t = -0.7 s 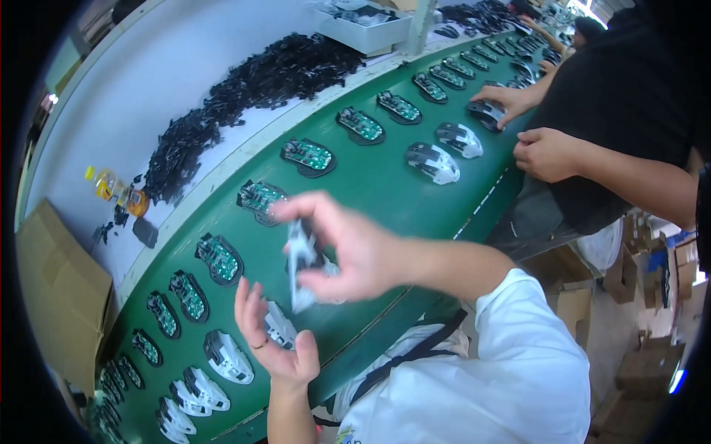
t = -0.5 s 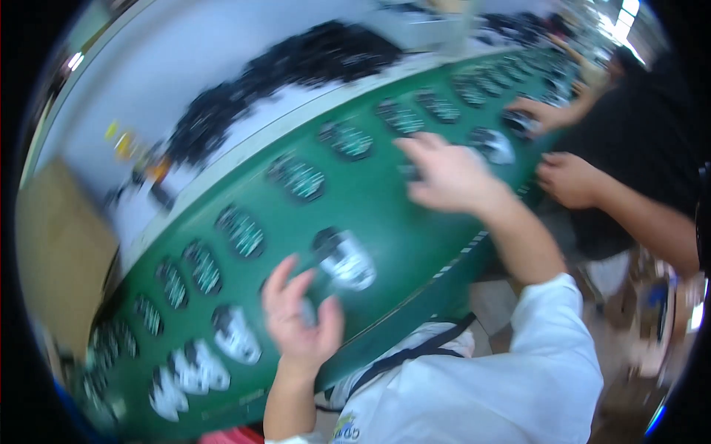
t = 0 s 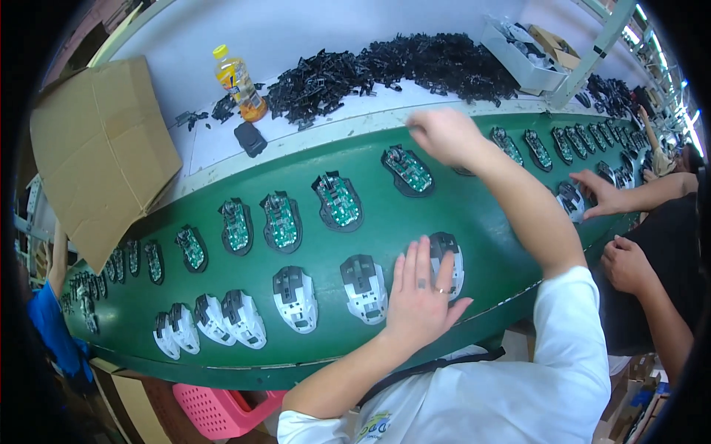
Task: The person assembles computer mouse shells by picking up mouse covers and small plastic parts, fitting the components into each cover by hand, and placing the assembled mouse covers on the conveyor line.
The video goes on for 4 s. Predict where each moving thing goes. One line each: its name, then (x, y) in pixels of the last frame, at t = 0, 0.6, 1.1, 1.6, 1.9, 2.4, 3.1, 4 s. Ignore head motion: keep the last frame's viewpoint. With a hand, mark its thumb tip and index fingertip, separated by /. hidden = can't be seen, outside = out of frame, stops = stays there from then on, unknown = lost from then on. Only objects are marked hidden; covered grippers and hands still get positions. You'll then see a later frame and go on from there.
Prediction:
white and black mouse cover: (446, 264) (469, 268) (471, 308) (439, 269) (428, 259) (417, 262) (411, 262) (446, 277)
small black plastic part: hidden (402, 77) (428, 227) (450, 257) (419, 260) (406, 255) (397, 257) (432, 274)
left hand: (461, 303)/(455, 261) (444, 308)/(459, 266) (448, 323)/(454, 295) (430, 295)/(426, 257) (406, 282)/(410, 243) (401, 289)/(397, 242) (395, 289)/(384, 248) (427, 306)/(431, 258)
right hand: (417, 133)/(413, 124) (399, 80)/(405, 73) (447, 226)/(445, 211) (467, 249)/(465, 242) (438, 265)/(437, 263) (428, 259)/(427, 247) (405, 275)/(394, 238) (553, 211)/(560, 191)

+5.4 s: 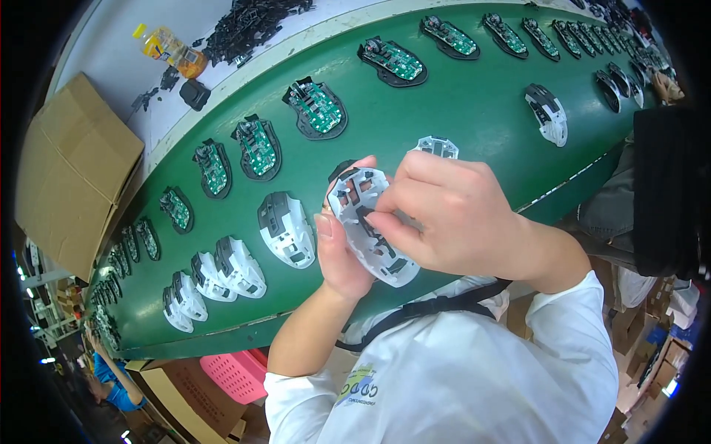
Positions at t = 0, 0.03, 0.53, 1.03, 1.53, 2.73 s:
white and black mouse cover: (372, 228) (371, 228) (363, 230) (370, 236) (431, 238) (316, 210)
small black plastic part: (371, 226) (368, 224) (358, 227) (370, 233) (428, 230) hidden
left hand: (307, 214)/(364, 161) (309, 219)/(362, 162) (319, 245)/(350, 167) (292, 233)/(354, 166) (403, 246)/(394, 177) (318, 260)/(292, 250)
right hand: (388, 220)/(401, 216) (386, 223)/(399, 218) (372, 229)/(383, 225) (420, 212)/(410, 207) (456, 215)/(416, 191) (267, 49)/(264, 45)

